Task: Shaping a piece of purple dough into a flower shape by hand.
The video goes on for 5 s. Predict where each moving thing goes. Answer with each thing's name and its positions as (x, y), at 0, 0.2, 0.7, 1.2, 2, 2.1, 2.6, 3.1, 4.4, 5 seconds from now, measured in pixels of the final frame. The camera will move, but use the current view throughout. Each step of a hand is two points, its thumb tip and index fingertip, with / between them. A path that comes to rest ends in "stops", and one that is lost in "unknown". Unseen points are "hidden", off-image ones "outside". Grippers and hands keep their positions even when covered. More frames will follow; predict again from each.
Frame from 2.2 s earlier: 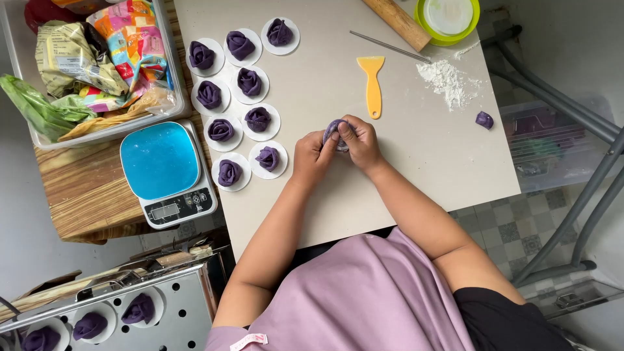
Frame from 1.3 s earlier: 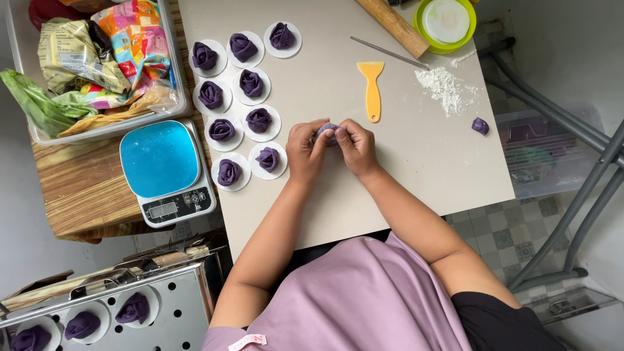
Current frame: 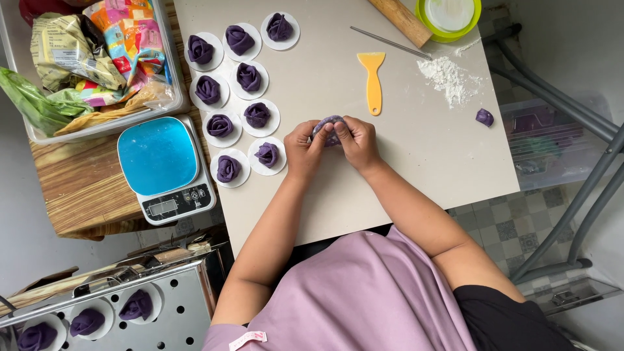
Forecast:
flattened piece of purple dough: (330, 130) (329, 136) (331, 126) (334, 133) (332, 131) (332, 131) (336, 128) (331, 136) (327, 149) (315, 138)
left hand: (330, 125)/(329, 125) (327, 122)/(328, 122) (328, 124)/(328, 122) (342, 133)/(330, 117) (333, 128)/(331, 130) (332, 128)/(331, 130) (335, 124)/(332, 122) (340, 127)/(334, 123) (310, 128)/(322, 136) (283, 123)/(306, 136)
right hand: (339, 120)/(342, 139) (334, 124)/(344, 144) (346, 118)/(347, 138) (346, 116)/(343, 124) (338, 120)/(334, 124) (337, 119)/(333, 122) (341, 117)/(337, 127) (342, 119)/(339, 131) (321, 146)/(330, 148) (317, 143)/(325, 138)

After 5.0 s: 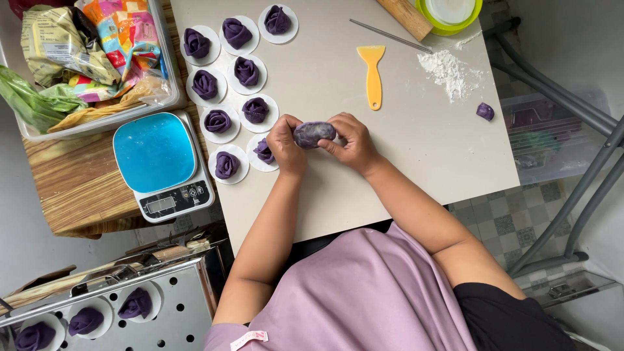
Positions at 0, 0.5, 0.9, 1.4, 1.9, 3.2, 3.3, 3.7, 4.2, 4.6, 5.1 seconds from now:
flattened piece of purple dough: (314, 135) (334, 150) (337, 150) (341, 146) (331, 132) (334, 127) (335, 127) (334, 131) (332, 132) (332, 129) (334, 123)
left hand: (282, 120)/(305, 133) (331, 128)/(321, 148) (332, 128)/(330, 148) (344, 136)/(337, 147) (326, 123)/(328, 130) (329, 121)/(329, 123) (328, 121)/(330, 124) (328, 120)/(331, 128) (318, 119)/(323, 128) (322, 119)/(325, 123) (319, 117)/(323, 109)
right hand: (316, 140)/(324, 135) (338, 131)/(335, 148) (340, 130)/(347, 145) (355, 110)/(352, 136) (337, 120)/(340, 135) (340, 117)/(339, 115) (340, 117)/(339, 115) (341, 118)/(339, 117) (340, 121)/(336, 117) (338, 118)/(338, 117) (337, 119)/(343, 102)

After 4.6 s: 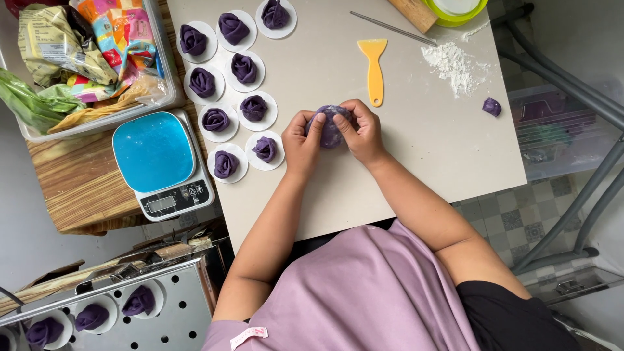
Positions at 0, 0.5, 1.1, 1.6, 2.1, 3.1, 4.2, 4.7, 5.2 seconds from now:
flattened piece of purple dough: (330, 126) (332, 119) (329, 117) (330, 119) (329, 124) (332, 127) (345, 133) (339, 130) (333, 126)
left hand: (319, 116)/(323, 120) (316, 114)/(321, 105) (313, 113)/(321, 110) (315, 114)/(324, 114) (330, 122)/(327, 126) (334, 120)/(330, 120) (344, 132)/(341, 133) (337, 125)/(337, 123) (329, 121)/(332, 120)
right hand: (336, 114)/(336, 113) (335, 115)/(342, 97) (334, 117)/(345, 90) (337, 117)/(346, 90) (348, 113)/(345, 95) (349, 107)/(341, 110) (367, 103)/(353, 126) (377, 107)/(353, 124) (362, 108)/(341, 125)

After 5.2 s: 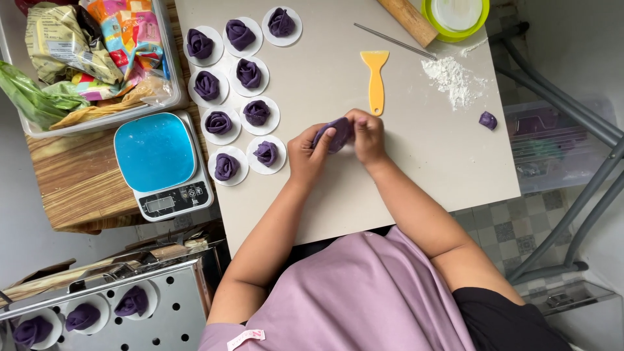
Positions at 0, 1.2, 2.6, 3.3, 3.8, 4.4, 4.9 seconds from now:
flattened piece of purple dough: (334, 135) (338, 146) (341, 134) (346, 113) (337, 112) (342, 116) (343, 122)
left hand: (331, 130)/(334, 128) (340, 117)/(329, 133) (343, 112)/(337, 120) (347, 119)/(342, 119) (339, 114)/(333, 111) (342, 113)/(337, 110) (342, 120)/(338, 120)
right hand: (363, 119)/(342, 134) (346, 130)/(339, 114) (345, 121)/(350, 96) (354, 100)/(361, 81) (344, 113)/(346, 110) (352, 99)/(349, 105) (350, 102)/(347, 109)

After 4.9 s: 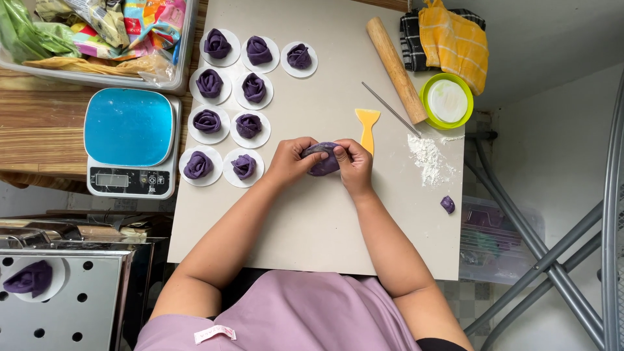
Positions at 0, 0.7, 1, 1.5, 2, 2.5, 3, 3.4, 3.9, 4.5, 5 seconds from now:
left hand: (323, 155)/(320, 154) (317, 146)/(317, 138) (321, 152)/(322, 141) (322, 149)/(319, 139) (325, 154)/(322, 143) (324, 156)/(322, 149) (325, 156)/(325, 152) (326, 159)/(324, 158) (326, 159)/(327, 159) stops
right hand: (336, 143)/(331, 147) (324, 148)/(328, 147) (335, 143)/(339, 143) (326, 148)/(334, 135) (331, 147)/(338, 133) (329, 149)/(335, 141) (327, 150)/(326, 146) (327, 154)/(325, 147) (331, 154)/(327, 144) (331, 150)/(326, 141) (349, 139)/(339, 145)

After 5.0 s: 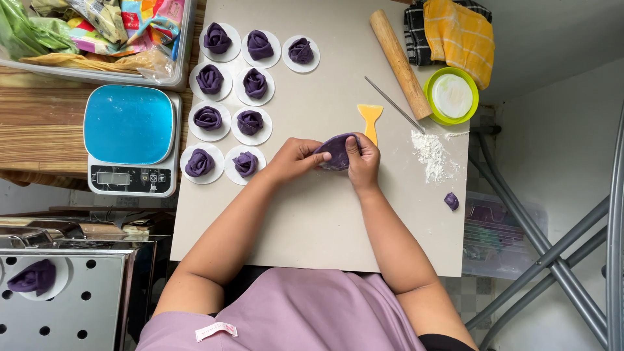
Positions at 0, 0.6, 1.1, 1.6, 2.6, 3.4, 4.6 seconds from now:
flattened piece of purple dough: (336, 152) (333, 156) (362, 134) (329, 160) (323, 158) (316, 164) (312, 159)
left hand: (330, 157)/(331, 156) (330, 158)/(330, 160) (318, 142)/(325, 118) (330, 152)/(339, 135) (314, 139)/(315, 150) (299, 127)/(294, 150) (295, 130)/(290, 151)
right hand: (351, 136)/(341, 142) (344, 139)/(336, 146) (371, 135)/(362, 131) (354, 136)/(340, 129) (337, 147)/(341, 153) (314, 163)/(319, 163) (310, 163)/(319, 166)

